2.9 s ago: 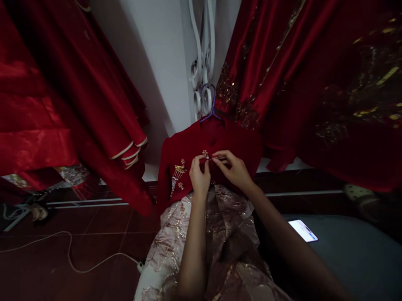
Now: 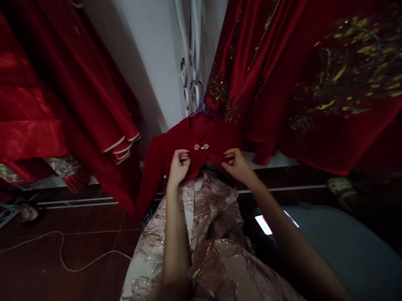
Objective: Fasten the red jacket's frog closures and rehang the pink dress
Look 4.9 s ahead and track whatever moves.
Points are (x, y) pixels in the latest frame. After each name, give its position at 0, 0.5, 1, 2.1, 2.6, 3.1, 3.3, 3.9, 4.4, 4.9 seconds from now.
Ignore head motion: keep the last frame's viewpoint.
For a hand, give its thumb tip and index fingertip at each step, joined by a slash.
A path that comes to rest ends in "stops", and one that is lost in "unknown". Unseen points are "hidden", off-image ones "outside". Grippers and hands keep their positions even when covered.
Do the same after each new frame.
left hand: (190, 160)/(188, 153) (199, 175)/(201, 160) (202, 174)/(203, 161) (180, 168)/(182, 162) stops
right hand: (223, 162)/(225, 154) (242, 148)/(241, 144) (210, 167)/(205, 157) (189, 164)/(184, 161) (187, 164)/(182, 160) (188, 165)/(183, 164) (188, 165)/(185, 164) (185, 162)/(183, 161) stops

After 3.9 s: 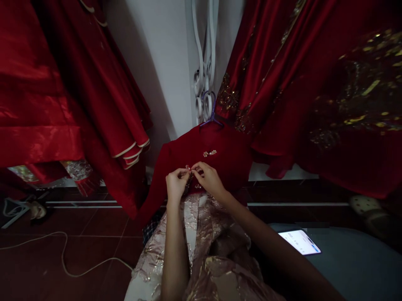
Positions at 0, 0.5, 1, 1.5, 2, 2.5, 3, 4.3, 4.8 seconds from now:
left hand: (191, 174)/(191, 172) (190, 174)/(188, 170) (190, 175)/(190, 171) (190, 176)/(191, 173) (193, 188)/(197, 188) (198, 196)/(194, 176) (198, 193)/(193, 177) (201, 183)/(200, 184) (201, 184)/(199, 182)
right hand: (195, 172)/(193, 170) (197, 173)/(193, 171) (197, 173)/(193, 170) (196, 172)/(193, 168) (218, 179)/(213, 178) (216, 193)/(213, 186) (212, 195)/(214, 190) (206, 181)/(206, 178) (206, 182)/(206, 179)

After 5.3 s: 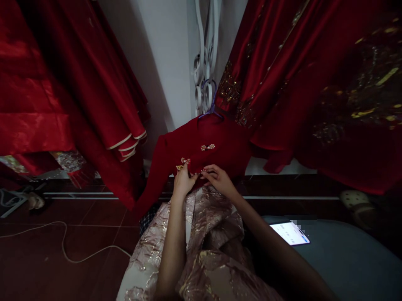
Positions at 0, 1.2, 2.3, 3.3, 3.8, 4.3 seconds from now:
left hand: (197, 176)/(193, 165) (197, 179)/(196, 178) (199, 178)/(197, 179) (205, 181)/(199, 174) stops
right hand: (204, 174)/(204, 170) (202, 176)/(201, 173) (203, 175)/(201, 173) (215, 166)/(212, 164) (207, 176)/(204, 173) (205, 177)/(203, 174)

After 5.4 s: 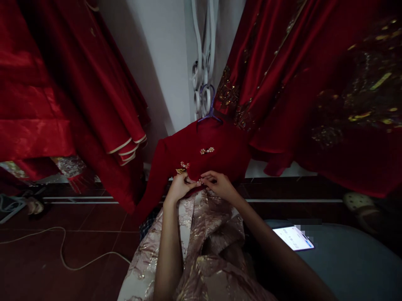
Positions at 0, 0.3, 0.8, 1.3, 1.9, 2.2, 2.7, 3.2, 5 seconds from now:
red jacket with frog closures: (204, 156) (204, 155) (205, 157) (205, 159) (204, 159) (209, 163) (210, 166) (213, 167) (207, 149)
left hand: (201, 185)/(197, 181) (200, 184)/(195, 183) (184, 169)/(186, 169) (189, 170)/(189, 169) (187, 170)/(189, 166) (209, 159)/(210, 154) (214, 156)/(212, 153) (214, 153)/(212, 151) (155, 145)/(160, 147)
right hand: (202, 181)/(201, 178) (201, 183)/(200, 179) (211, 189)/(206, 186) (208, 198)/(205, 195) (212, 200)/(209, 197) (235, 206)/(230, 202) (238, 208)/(231, 204) (231, 197)/(225, 195) (251, 138)/(247, 145)

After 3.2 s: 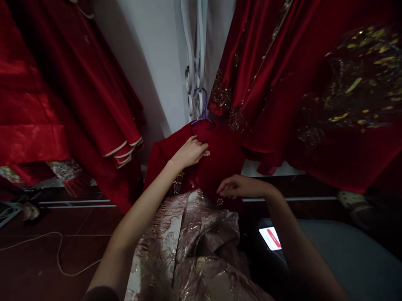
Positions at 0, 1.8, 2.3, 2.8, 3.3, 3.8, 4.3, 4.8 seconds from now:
red jacket with frog closures: (204, 167) (197, 151) (160, 185) (150, 202) stops
pink brocade dress: (192, 245) (192, 245) (194, 227) (195, 226) (193, 226) (193, 230) stops
left hand: (207, 154)/(205, 152) (150, 147)/(155, 149) (166, 169)/(166, 163) (168, 143)/(171, 140) (157, 155)/(157, 159) (202, 167)/(202, 169) (209, 171)/(206, 171) (205, 180)/(204, 179)
right hand: (222, 196)/(218, 195) (242, 139)/(239, 146) (246, 138)/(242, 138) (247, 140)/(244, 137) (255, 144)/(258, 143) (244, 156)/(244, 157) (256, 149)/(256, 147) (261, 152)/(258, 147)

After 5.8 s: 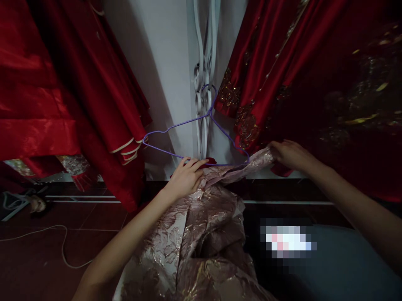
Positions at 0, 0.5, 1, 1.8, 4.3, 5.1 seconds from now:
red jacket with frog closures: (157, 191) (157, 191) (157, 191) (157, 191) hidden (177, 158)
purple wire hanger: (206, 127) (206, 127) (211, 127) (215, 126) stops
left hand: (204, 178)/(205, 179) (218, 180)/(216, 180) (226, 175)/(226, 177) (157, 153)/(159, 153) unknown
right hand: (271, 153)/(268, 149) (262, 141)/(258, 141) (251, 133)/(248, 132) (250, 131)/(248, 135) (246, 129)/(248, 138) (246, 128)/(251, 141)

